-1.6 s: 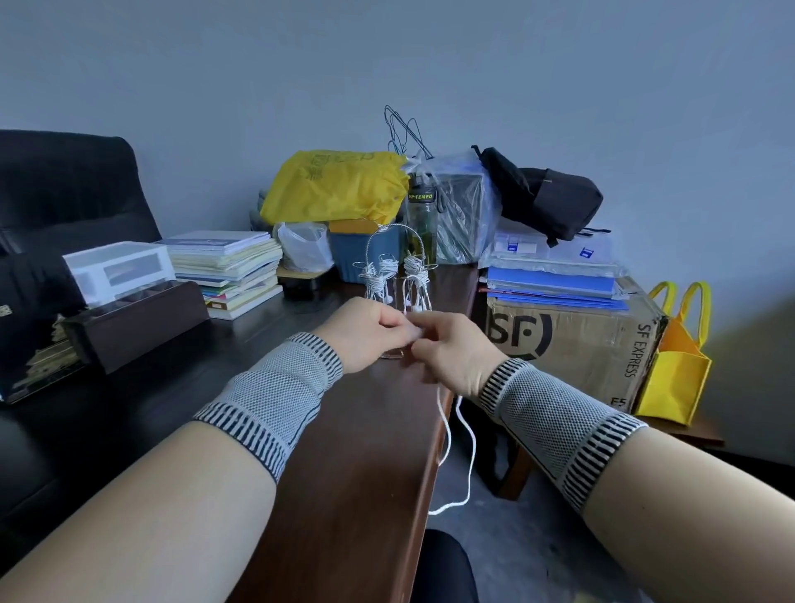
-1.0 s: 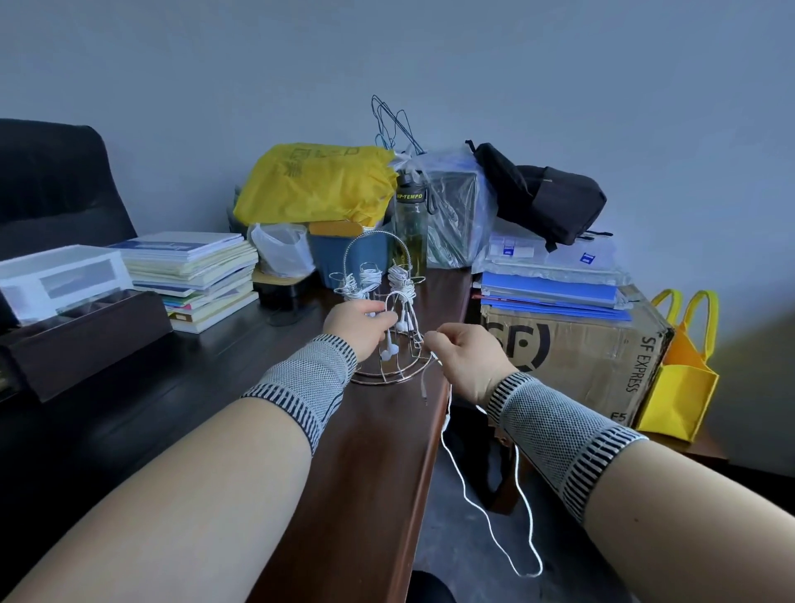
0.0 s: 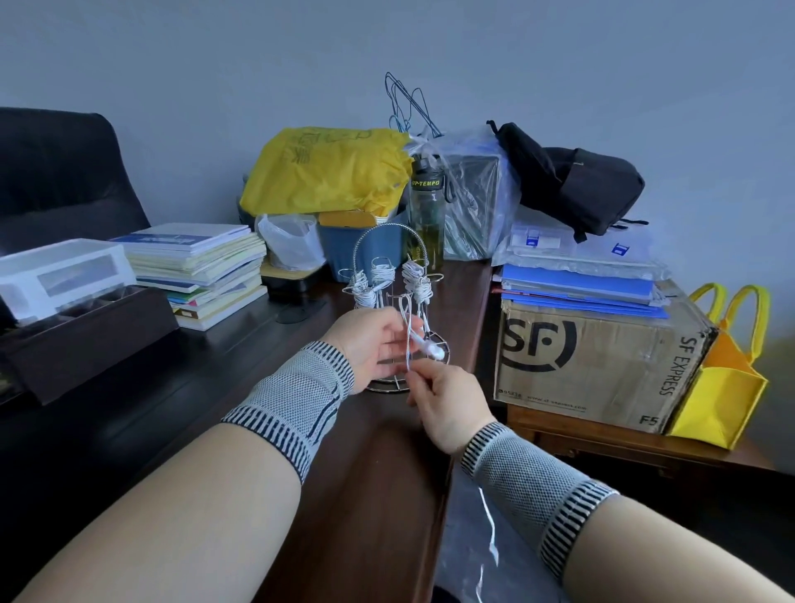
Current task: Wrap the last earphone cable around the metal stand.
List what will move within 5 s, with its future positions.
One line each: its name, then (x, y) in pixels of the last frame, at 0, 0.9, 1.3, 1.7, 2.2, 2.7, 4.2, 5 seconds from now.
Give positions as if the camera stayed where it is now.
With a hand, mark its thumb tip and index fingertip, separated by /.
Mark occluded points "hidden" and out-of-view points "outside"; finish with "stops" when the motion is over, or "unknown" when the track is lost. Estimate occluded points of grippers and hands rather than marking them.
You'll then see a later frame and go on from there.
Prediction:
white earphone cable: (409, 338) (395, 305) (396, 304) (396, 308) (391, 338) (393, 337) (397, 347) (403, 334)
metal wire stand with wound earphones: (393, 307) (393, 307) (393, 307) (393, 307) (393, 307) (393, 307) (387, 347) (390, 347)
left hand: (404, 329)/(424, 327) (388, 316)/(402, 320) (382, 312)/(381, 296) (386, 317)/(383, 291) (371, 338)/(379, 315) (370, 345)/(377, 322) (394, 344)/(397, 341) (394, 348)/(397, 334)
right hand: (408, 369)/(405, 391) (439, 274)/(437, 290) (432, 287)/(428, 301) (418, 298)/(421, 313) (410, 333)/(415, 350) (438, 319)/(442, 331) (403, 364)/(401, 354) (432, 339)/(410, 306)

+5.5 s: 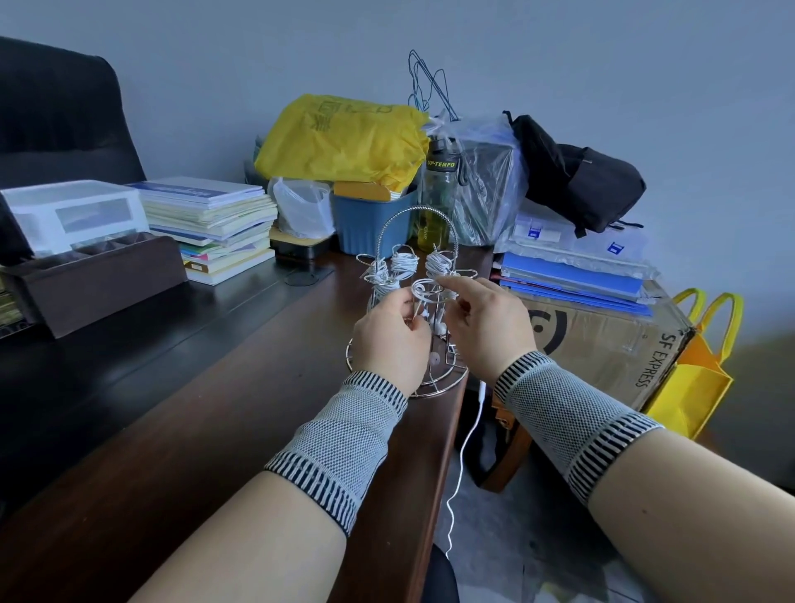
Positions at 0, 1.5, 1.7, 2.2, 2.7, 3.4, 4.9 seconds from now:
white earphone cable: (425, 295) (431, 295) (430, 294) (415, 313) (435, 298) (435, 297) (440, 301)
metal wire stand with wound earphones: (415, 302) (419, 306) (420, 306) (411, 309) (426, 310) (426, 311) (432, 312)
left hand: (417, 311)/(419, 294) (422, 299)/(425, 298) (420, 301)/(429, 302) (411, 324)/(429, 324) (426, 307)/(429, 299) (422, 304)/(432, 303) (440, 313)/(445, 315)
right hand: (453, 299)/(436, 274) (479, 299)/(498, 319) (452, 255)/(472, 275) (407, 290)/(421, 291) (452, 317)/(466, 345) (464, 260)/(462, 268) (448, 325)/(452, 337)

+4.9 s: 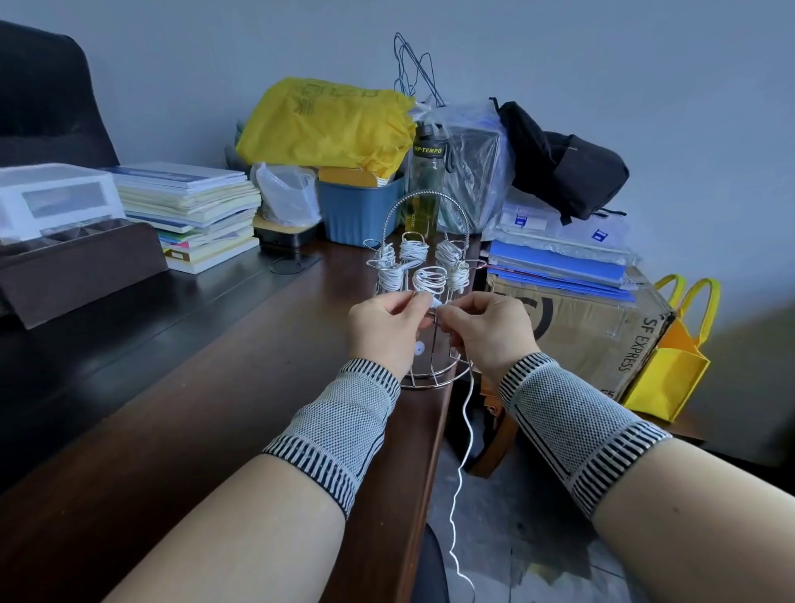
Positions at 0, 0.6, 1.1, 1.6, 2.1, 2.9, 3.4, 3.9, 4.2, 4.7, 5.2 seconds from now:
white earphone cable: (430, 283) (435, 286) (435, 284) (438, 284) (439, 284) (436, 279) (441, 284) (442, 283) (442, 285) (443, 283) (434, 303)
left hand: (430, 296)/(435, 297) (415, 298)/(428, 295) (427, 294)/(445, 302) (421, 292)/(442, 311) (422, 303)/(428, 290) (419, 310)/(429, 315) (433, 303)/(435, 294) (442, 294)/(446, 298) (437, 291)/(447, 299) (438, 290)/(449, 303) (422, 312)/(443, 323)
right hand: (438, 307)/(441, 320) (442, 302)/(443, 316) (440, 304)/(444, 316) (446, 303)/(440, 316) (460, 295)/(454, 312) (425, 288)/(420, 303) (449, 295)/(450, 315) (444, 297)/(450, 327) (491, 353)/(490, 361) (439, 248)/(457, 254) (414, 284)/(426, 294)

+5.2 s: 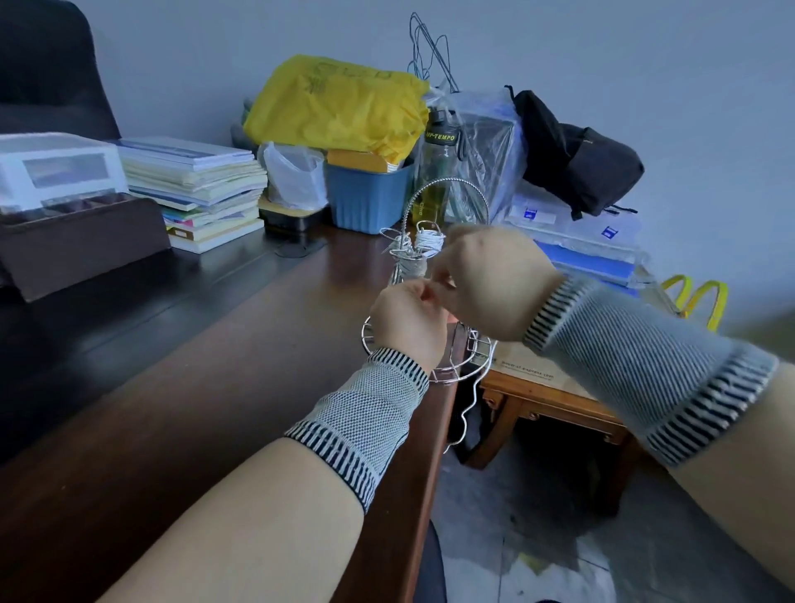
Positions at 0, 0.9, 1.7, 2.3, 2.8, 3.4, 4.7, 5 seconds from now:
white earphone cable: (447, 292) (456, 276) (445, 282) (455, 276) stops
left hand: (432, 301)/(455, 314) (448, 289)/(451, 288) (447, 291)/(453, 298) (443, 285)/(444, 267) (440, 283)/(444, 278) (504, 313)/(493, 336) (431, 290)/(431, 320) (443, 303)/(439, 344)
right hand: (428, 271)/(439, 283) (502, 295)/(512, 313) (424, 253)/(438, 262) (479, 299)/(475, 301) (474, 299)/(471, 294) (475, 284)/(477, 296) (472, 267)/(467, 293) (461, 305)/(466, 293)

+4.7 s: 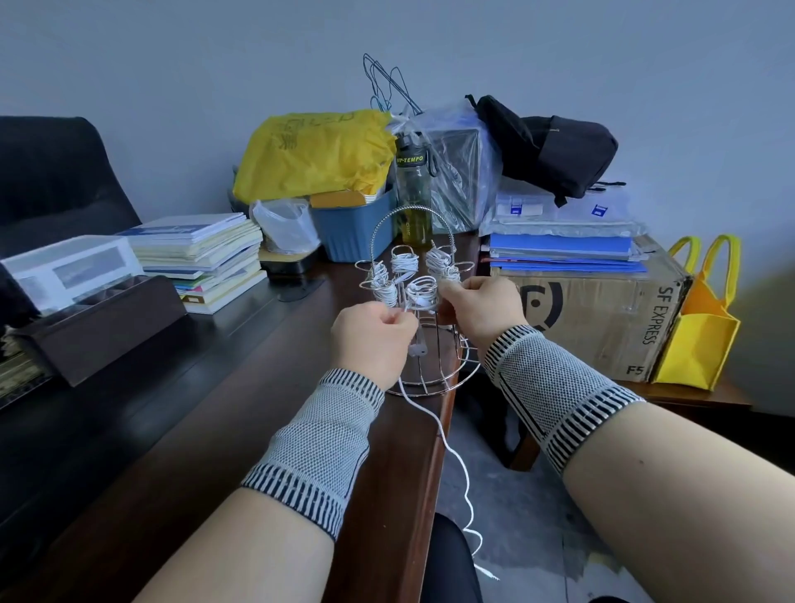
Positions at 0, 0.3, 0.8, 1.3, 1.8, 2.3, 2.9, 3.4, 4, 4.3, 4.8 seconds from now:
left hand: (403, 313)/(406, 340) (413, 323)/(410, 363) (396, 316)/(398, 329) (391, 261)/(395, 302) (397, 288)/(410, 318) (403, 316)/(419, 352) (424, 326)/(417, 339) (403, 285)/(412, 293) (389, 289)/(388, 305) (392, 287)/(389, 311) (398, 301)/(417, 316)
right hand: (440, 283)/(441, 307) (434, 320)/(431, 310) (419, 308)/(419, 307) (431, 288)/(428, 308) (437, 277)/(436, 300) (433, 279)/(444, 303) (422, 329)/(411, 311) (429, 294)/(428, 311) (440, 280)/(432, 304) (439, 287)/(435, 304) (442, 288)/(437, 301)

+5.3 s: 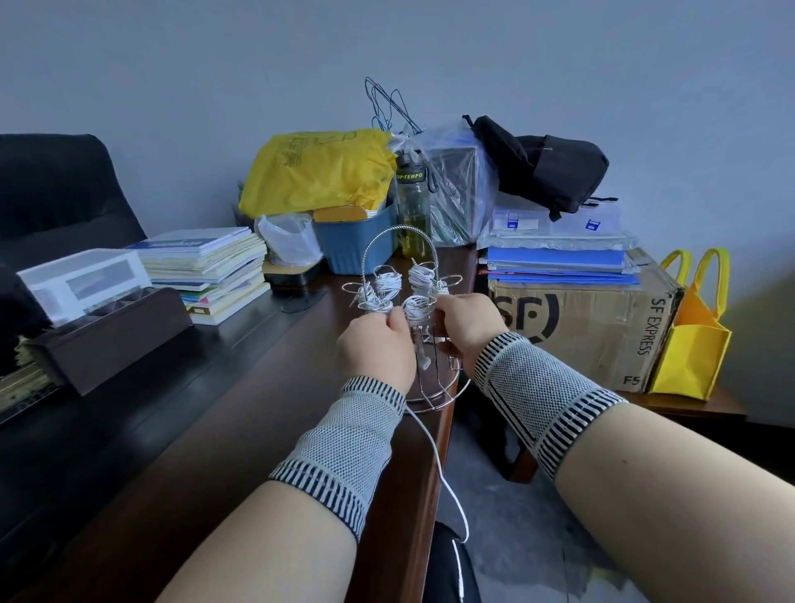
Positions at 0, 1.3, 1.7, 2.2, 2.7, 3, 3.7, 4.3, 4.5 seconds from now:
white earphone cable: (417, 311) (420, 315) (429, 322) (415, 311) (409, 314) (403, 319) (390, 321) (400, 327) (404, 329)
metal wire stand with wound earphones: (404, 318) (401, 322) (401, 322) (396, 323) (392, 327) (389, 330) (390, 323) stops
left hand: (390, 302)/(403, 339) (408, 332)/(408, 326) (411, 317)/(414, 316) (401, 294)/(398, 319) (389, 288)/(373, 322) (381, 300)/(364, 337) (380, 336)/(377, 347) (381, 326)/(395, 321) (398, 323)/(402, 327)
right hand: (435, 303)/(431, 320) (431, 337)/(424, 318) (416, 329)/(410, 314) (422, 315)/(427, 328) (422, 297)/(421, 321) (418, 299)/(416, 323) (409, 307)/(412, 329) (403, 344)/(391, 320) (402, 341)/(395, 325)

